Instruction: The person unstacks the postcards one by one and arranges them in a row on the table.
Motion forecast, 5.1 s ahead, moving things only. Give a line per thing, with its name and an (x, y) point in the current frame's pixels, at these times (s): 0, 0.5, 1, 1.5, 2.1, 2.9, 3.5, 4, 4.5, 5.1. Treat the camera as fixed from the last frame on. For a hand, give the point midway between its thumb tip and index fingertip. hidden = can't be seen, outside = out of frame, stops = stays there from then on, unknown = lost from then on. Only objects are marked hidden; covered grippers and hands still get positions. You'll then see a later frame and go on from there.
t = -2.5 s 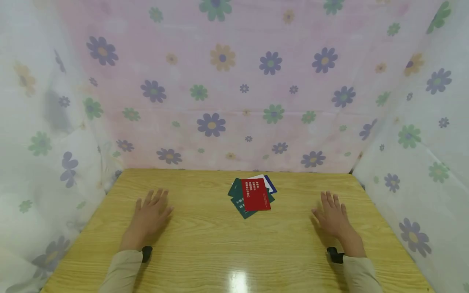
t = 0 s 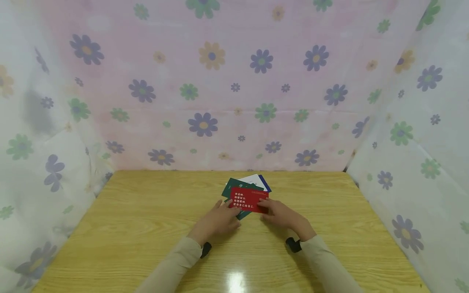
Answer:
red postcard with white text: (249, 200) (246, 199) (246, 195) (247, 194) (246, 197) (244, 199) (239, 206) (235, 220) (237, 234) (238, 232)
left hand: (236, 217) (232, 215) (231, 210) (231, 207) (225, 197) (223, 198) (215, 206) (210, 220) (213, 234) (214, 232)
right hand: (254, 210) (252, 205) (257, 196) (257, 195) (257, 196) (256, 198) (252, 205) (249, 217) (251, 233) (253, 231)

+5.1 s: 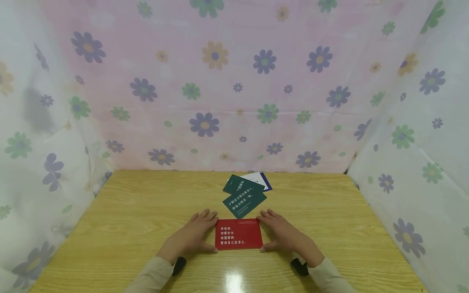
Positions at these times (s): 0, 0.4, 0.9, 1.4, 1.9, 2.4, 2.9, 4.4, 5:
left hand: (214, 233) (215, 232) (213, 234) (214, 232) (214, 227) (214, 227) (213, 228) (228, 201) (227, 197)
right hand: (253, 232) (254, 232) (253, 234) (253, 233) (253, 229) (253, 227) (254, 228) (256, 194) (257, 196)

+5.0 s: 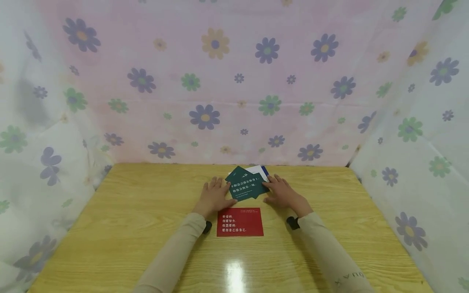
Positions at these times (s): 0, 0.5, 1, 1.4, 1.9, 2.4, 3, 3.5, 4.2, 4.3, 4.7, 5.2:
green postcard with two lines of text: (248, 188) (249, 188) (249, 187) (249, 187) (251, 188) (251, 189) (255, 194) (261, 202) (275, 217) (278, 219) (283, 221) (285, 220)
left hand: (229, 191) (228, 190) (228, 190) (228, 190) (228, 189) (228, 191) (229, 195) (236, 204) (251, 216) (253, 218) (259, 222) (261, 221)
right hand: (259, 190) (258, 185) (258, 185) (260, 183) (263, 185) (264, 187) (268, 193) (276, 202) (290, 218) (293, 220) (298, 221) (299, 219)

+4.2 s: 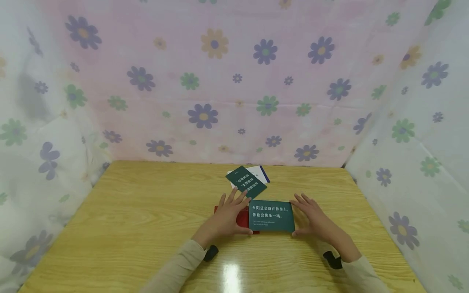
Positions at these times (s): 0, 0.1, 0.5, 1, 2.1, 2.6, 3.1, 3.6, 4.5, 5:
green postcard with two lines of text: (271, 216) (274, 218) (279, 220) stops
left hand: (247, 215) (249, 216) (255, 220) (258, 220) (255, 219) (255, 220) (254, 219) (241, 218) (225, 195) (231, 180)
right hand: (286, 217) (288, 219) (293, 219) (295, 218) (292, 219) (291, 220) (290, 223) (274, 239) (243, 197) (242, 189)

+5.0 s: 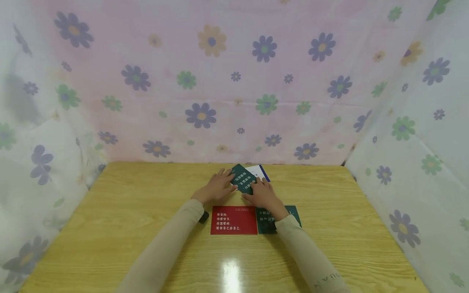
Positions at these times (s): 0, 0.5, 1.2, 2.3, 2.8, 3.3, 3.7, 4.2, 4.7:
green postcard with three lines of text: (245, 180) (243, 179) (243, 184) (241, 185) (240, 184) (240, 184) (238, 188) (231, 199) (221, 211)
left hand: (231, 180) (231, 185) (222, 187) (220, 184) (219, 182) unknown
right hand: (242, 189) (245, 187) (254, 185) (254, 185) (254, 184) (254, 185) (253, 188) (247, 198) (238, 211)

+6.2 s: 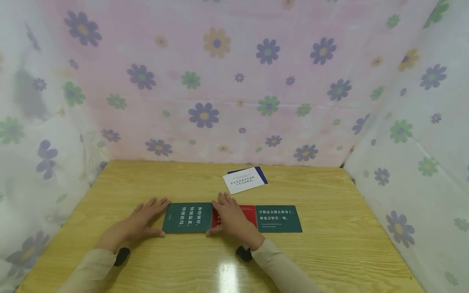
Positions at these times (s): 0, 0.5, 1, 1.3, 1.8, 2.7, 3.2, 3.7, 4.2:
right hand: (204, 218) (204, 218) (205, 218) (206, 218) (207, 218) (219, 219) (247, 209) (257, 195) (256, 188)

